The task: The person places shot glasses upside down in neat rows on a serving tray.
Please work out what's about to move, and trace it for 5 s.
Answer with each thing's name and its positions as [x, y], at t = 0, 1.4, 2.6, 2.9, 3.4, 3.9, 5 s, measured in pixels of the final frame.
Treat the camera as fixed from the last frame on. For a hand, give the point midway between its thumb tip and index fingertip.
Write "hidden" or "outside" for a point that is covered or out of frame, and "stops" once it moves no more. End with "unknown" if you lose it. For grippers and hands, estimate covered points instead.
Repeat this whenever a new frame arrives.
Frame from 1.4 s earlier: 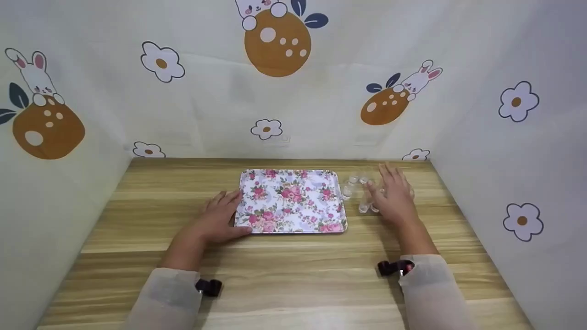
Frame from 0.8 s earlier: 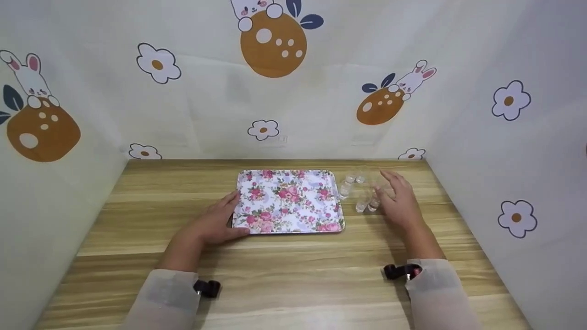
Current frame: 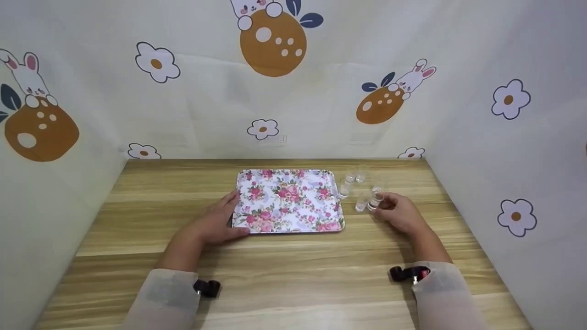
clear shot glass: [374, 202] [374, 178] [282, 178] [258, 177] [258, 194] [252, 210] [251, 211]
right hand: [370, 206] [365, 185] [274, 188] [259, 184] [249, 197] [246, 211] [302, 177]

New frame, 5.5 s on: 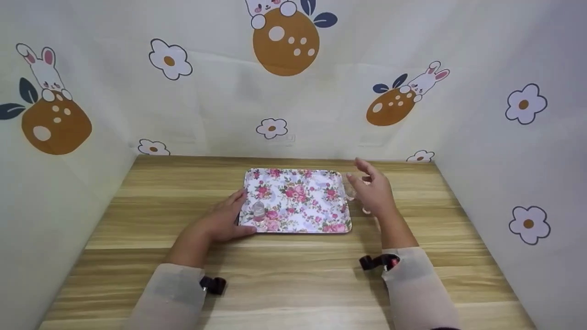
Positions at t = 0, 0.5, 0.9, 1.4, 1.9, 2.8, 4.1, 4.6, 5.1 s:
clear shot glass: [386, 190] [386, 190] [386, 190] [386, 188] [387, 188] [389, 175] [338, 173] [302, 179] [282, 177]
right hand: [348, 168] [376, 168] [385, 172] [384, 187] [382, 192] [382, 178] [329, 180] [294, 185] [276, 187]

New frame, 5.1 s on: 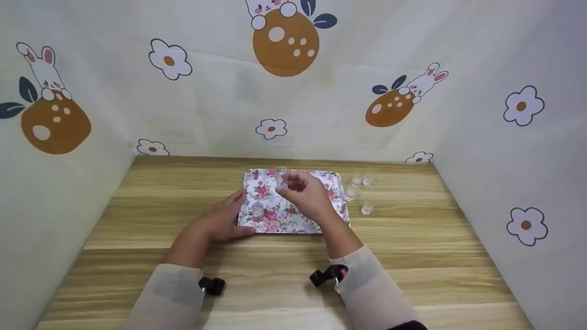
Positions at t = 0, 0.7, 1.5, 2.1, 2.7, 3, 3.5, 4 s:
clear shot glass: [282, 178] [281, 190] [274, 209] stops
right hand: [275, 187] [272, 193] [270, 202] [318, 189] [354, 186] [365, 188] [363, 197] [359, 210]

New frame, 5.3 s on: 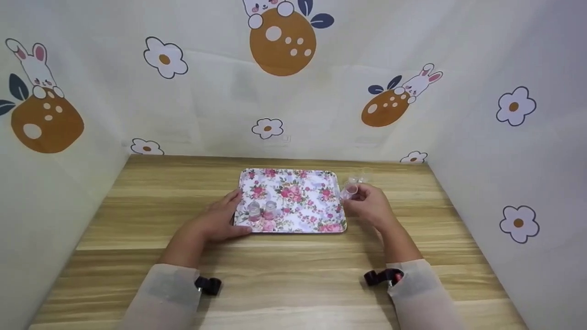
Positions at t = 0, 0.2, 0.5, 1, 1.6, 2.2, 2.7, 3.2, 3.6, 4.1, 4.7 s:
clear shot glass: [349, 192] [337, 191] [319, 188] [300, 185] [291, 183] [288, 199] [286, 207] stops
right hand: [341, 202] [329, 200] [311, 197] [294, 194] [293, 188] [282, 201] [280, 207] [299, 188] [330, 172] [359, 167] [366, 174]

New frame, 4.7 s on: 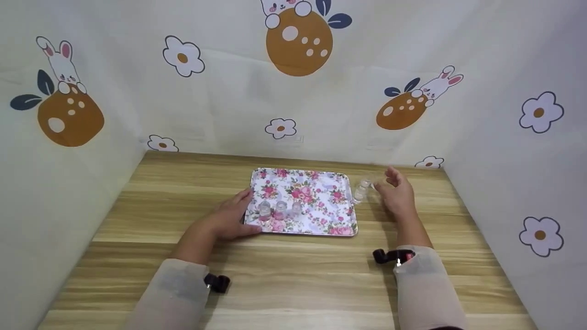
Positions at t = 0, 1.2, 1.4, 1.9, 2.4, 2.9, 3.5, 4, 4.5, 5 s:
clear shot glass: [375, 182] [375, 183] [375, 182] [381, 177] [387, 165] [364, 163] [331, 173] [324, 174] [317, 187] [313, 202]
right hand: [379, 177] [372, 187] [373, 187] [378, 180] [380, 173] [357, 173] [324, 185] [320, 185] [315, 188] [306, 204]

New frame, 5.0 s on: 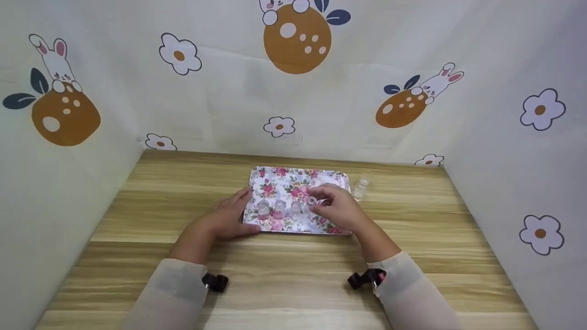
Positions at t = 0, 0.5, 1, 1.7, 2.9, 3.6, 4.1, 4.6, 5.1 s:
clear shot glass: [358, 192] [358, 192] [358, 192] [358, 192] [358, 194] [354, 184] [344, 178] [342, 181] [331, 186]
right hand: [305, 203] [304, 207] [330, 185] [361, 184] [353, 201] [349, 192] [339, 190] [338, 191] [333, 188]

